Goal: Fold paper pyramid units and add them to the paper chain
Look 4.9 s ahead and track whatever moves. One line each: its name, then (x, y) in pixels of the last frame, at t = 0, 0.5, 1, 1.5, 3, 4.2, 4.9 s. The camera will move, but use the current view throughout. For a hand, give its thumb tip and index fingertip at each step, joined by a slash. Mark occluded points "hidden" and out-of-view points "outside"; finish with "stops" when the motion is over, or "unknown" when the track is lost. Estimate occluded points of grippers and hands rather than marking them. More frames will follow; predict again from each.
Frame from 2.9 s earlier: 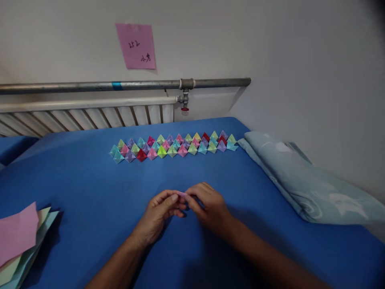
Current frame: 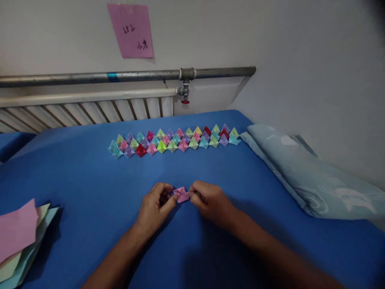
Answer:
pink folded paper unit: (182, 194) (178, 194) (178, 199) (182, 203) (179, 203) (176, 193) (179, 192)
left hand: (177, 194)/(174, 192) (174, 192)/(174, 183) (174, 195)/(177, 188) (176, 199)/(184, 194) (180, 198)/(180, 196) (177, 191)/(175, 193) (181, 192)/(179, 192)
right hand: (193, 192)/(192, 199) (189, 199)/(188, 207) (184, 194)/(184, 195) (184, 196)/(185, 205) (182, 195)/(180, 200) (179, 200)/(178, 183) (188, 187)/(180, 181)

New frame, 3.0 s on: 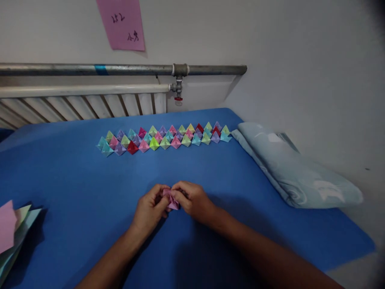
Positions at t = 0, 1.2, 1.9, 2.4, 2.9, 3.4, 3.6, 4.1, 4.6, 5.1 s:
pink folded paper unit: (171, 199) (169, 189) (172, 188) (172, 195) (171, 196) (171, 201) stops
left hand: (172, 194)/(172, 192) (170, 187)/(168, 190) (174, 188)/(172, 189) (171, 192)/(170, 189) (167, 189)/(171, 194) (168, 192)/(169, 200) (171, 193)/(171, 195) stops
right hand: (175, 191)/(173, 196) (172, 196)/(171, 180) (181, 184)/(173, 178) (177, 190)/(169, 186) (176, 191)/(168, 188) (173, 193)/(168, 194) (174, 193)/(169, 196) (172, 193)/(171, 200) stops

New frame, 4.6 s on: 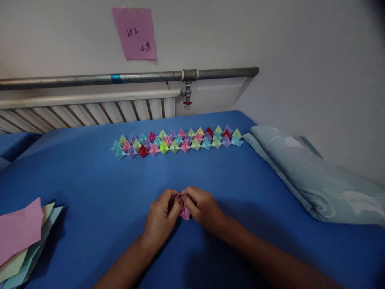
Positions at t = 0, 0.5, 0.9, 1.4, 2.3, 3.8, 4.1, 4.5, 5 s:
left hand: (181, 198)/(182, 200) (180, 197)/(182, 199) (180, 198)/(182, 200) (182, 199)/(182, 198) (182, 197)/(180, 205) (183, 198)/(180, 203) (185, 200)/(180, 203) (179, 206)/(177, 208) (178, 203)/(176, 206)
right hand: (183, 196)/(181, 202) (183, 196)/(182, 203) (183, 196)/(183, 204) (185, 195)/(184, 201) (184, 197)/(183, 203) (186, 199)/(188, 206) (186, 201)/(188, 207) (184, 205)/(188, 210) (183, 203)/(184, 201)

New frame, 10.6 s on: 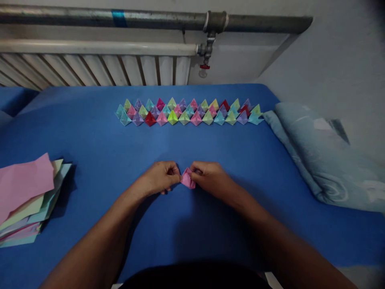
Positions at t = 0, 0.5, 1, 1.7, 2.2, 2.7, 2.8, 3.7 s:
left hand: (181, 179)/(179, 179) (184, 173)/(187, 169) (185, 160)/(185, 171) (184, 170)/(184, 174) stops
right hand: (192, 173)/(192, 180) (197, 169)/(192, 168) (195, 181)/(189, 176) (194, 171)/(192, 164) (192, 171)/(191, 165) stops

